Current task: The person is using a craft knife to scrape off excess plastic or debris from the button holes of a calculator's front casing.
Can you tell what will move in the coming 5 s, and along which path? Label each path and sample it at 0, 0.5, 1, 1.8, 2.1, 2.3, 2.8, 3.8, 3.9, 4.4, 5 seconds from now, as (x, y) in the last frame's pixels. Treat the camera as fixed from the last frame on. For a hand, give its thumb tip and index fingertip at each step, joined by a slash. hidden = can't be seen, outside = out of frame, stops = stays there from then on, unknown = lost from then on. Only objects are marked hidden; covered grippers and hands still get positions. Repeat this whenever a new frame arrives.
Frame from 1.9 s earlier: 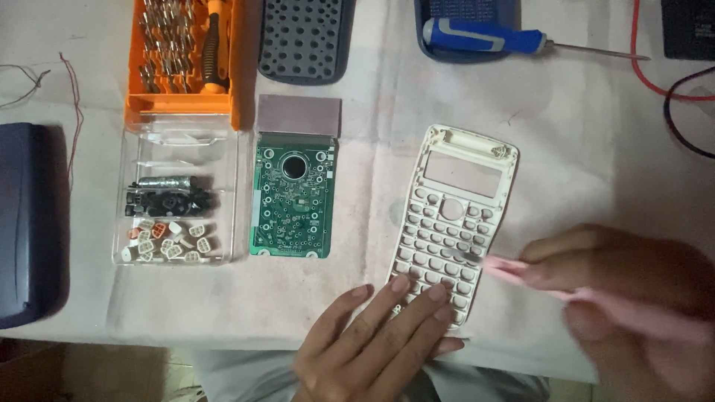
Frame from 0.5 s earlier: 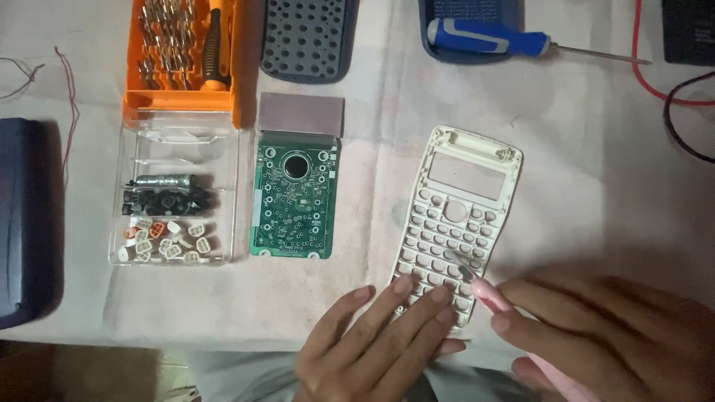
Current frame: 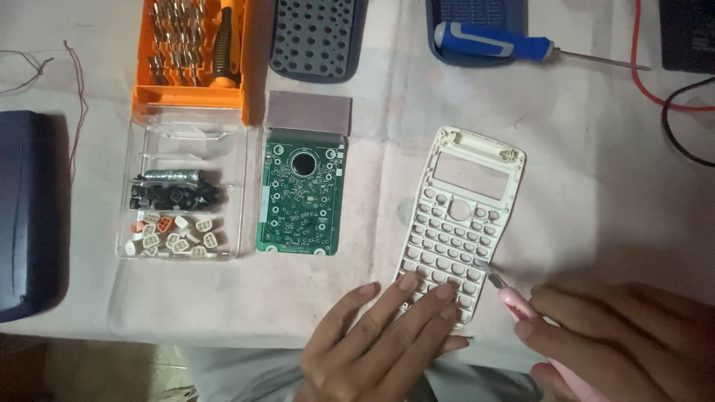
pink craft knife: (550, 348) (544, 342) (557, 348) (553, 211) (538, 216) (544, 219) (542, 221) (544, 223) (548, 222) (587, 243) (576, 237)
right hand: (538, 349)/(521, 320) (528, 359)/(515, 321) (548, 358)/(528, 322) (537, 198)/(492, 225) (521, 207)/(483, 216) (531, 210)/(491, 217) (531, 218)/(488, 218) (529, 218)/(494, 222) (533, 220)/(499, 219) (582, 232)/(542, 242) (573, 234)/(528, 233)

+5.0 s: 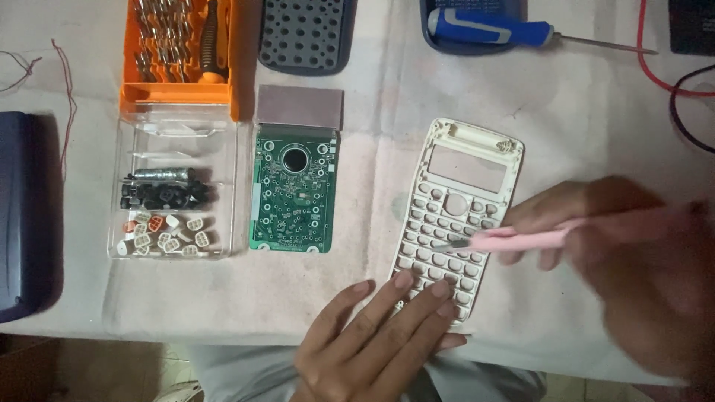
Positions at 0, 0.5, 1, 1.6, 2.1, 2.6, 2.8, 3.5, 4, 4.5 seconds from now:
pink craft knife: (575, 232) (536, 248) (533, 238) (563, 230) (587, 245) (523, 327) (496, 350) (530, 365) (531, 370) (496, 353)
left hand: (466, 326)/(454, 306) (462, 324)/(453, 304) (463, 324)/(454, 302) (464, 325)/(456, 303) (464, 324)/(457, 301) (462, 326)/(456, 303) (448, 329)/(454, 308) (462, 327)/(455, 304) (461, 328)/(454, 306) (447, 330)/(453, 306)
right hand: (571, 229)/(526, 228) (525, 245)/(491, 235) (527, 232)/(487, 229) (557, 218)/(517, 235) (579, 240)/(523, 253) (483, 309)/(468, 279) (457, 323)/(453, 302) (522, 353)/(500, 335) (520, 367)/(499, 331) (476, 355)/(456, 313)

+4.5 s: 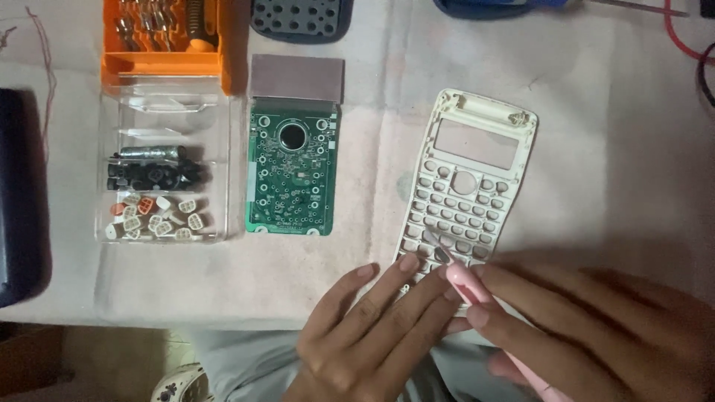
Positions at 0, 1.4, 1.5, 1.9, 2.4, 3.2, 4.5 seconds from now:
pink craft knife: (505, 341) (529, 343) (562, 350) (575, 339) (586, 277) (573, 288) (582, 287)
left hand: (452, 316)/(460, 292) (467, 313)/(465, 289) stops
right hand: (483, 341)/(463, 299) (519, 355)/(494, 305) (542, 347)/(517, 307) (556, 335)/(515, 297) (578, 281)/(540, 257) (506, 274)/(508, 267) (520, 281)/(498, 256)

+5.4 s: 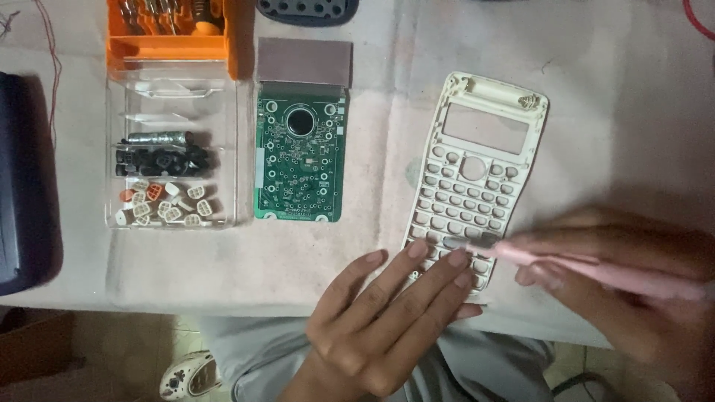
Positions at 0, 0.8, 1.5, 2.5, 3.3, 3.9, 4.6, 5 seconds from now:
pink craft knife: (598, 271) (594, 282) (595, 277) (609, 283) (653, 142) outside outside (555, 33)
white calculator front casing: (471, 186) (471, 186) (471, 187) (471, 188) (444, 144) (474, 83) (470, 68) (469, 65)
left hand: (479, 299)/(471, 275) (478, 301)/(472, 275) (476, 302)/(472, 277) (479, 296)/(461, 275) (506, 275)/(456, 231) (468, 60)/outside (453, 59)/outside (450, 50)/outside
right hand: (523, 270)/(502, 242) (521, 274)/(501, 246) (526, 275)/(498, 244) (550, 280)/(521, 250) (601, 154)/(580, 131) outside (541, 20)/(494, 62) (507, 60)/(482, 79)

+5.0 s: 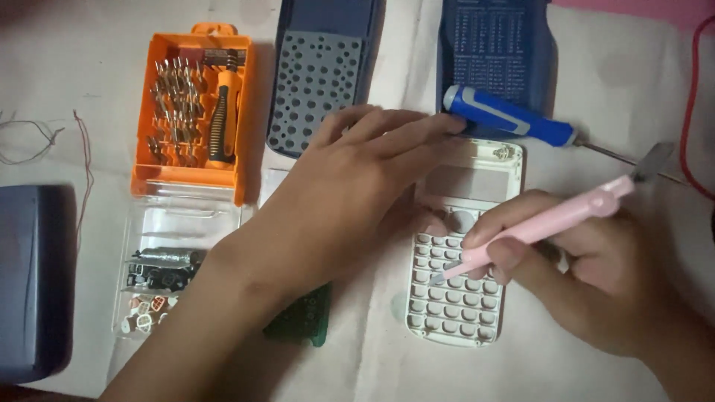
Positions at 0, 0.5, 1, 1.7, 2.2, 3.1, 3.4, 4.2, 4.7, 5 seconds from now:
pink craft knife: (542, 226) (541, 313) (544, 373) (526, 370) (528, 359) (545, 302) (543, 295) (560, 281) stops
left hand: (444, 218)/(462, 144) (440, 232)/(460, 146) stops
right hand: (495, 241)/(473, 246) (475, 307)/(461, 295) (485, 341)/(461, 332) (471, 342)/(447, 328) (476, 344)/(452, 320) (484, 305)/(466, 295) (486, 300)/(465, 291) (498, 288)/(483, 284) (495, 291)/(474, 281) (498, 285)/(480, 284)

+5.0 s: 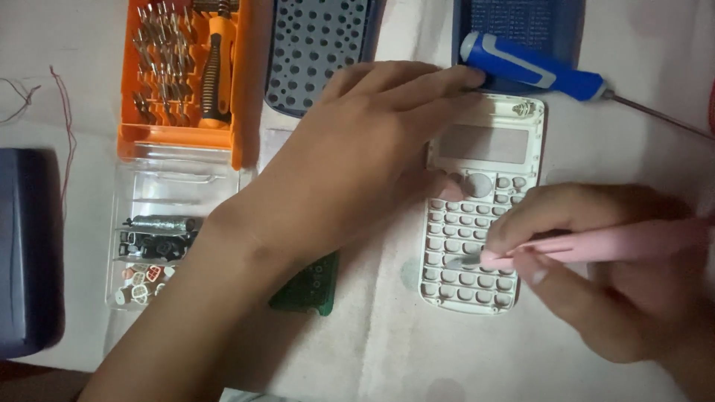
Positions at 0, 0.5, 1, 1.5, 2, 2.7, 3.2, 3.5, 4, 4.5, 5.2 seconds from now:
pink craft knife: (587, 246) (599, 236) (601, 239) (596, 244) (594, 266) (605, 290) (608, 294) (628, 289) (618, 253) (621, 249) (607, 226)
right hand: (520, 248)/(498, 249) (518, 239)/(508, 246) (530, 239)/(518, 243) (526, 245)/(515, 249) (520, 260)/(507, 264) (527, 272)/(514, 270) (529, 270)/(517, 267) (543, 266)/(541, 270) (547, 250)/(530, 250) (555, 243)/(546, 255) (540, 229)/(531, 246)

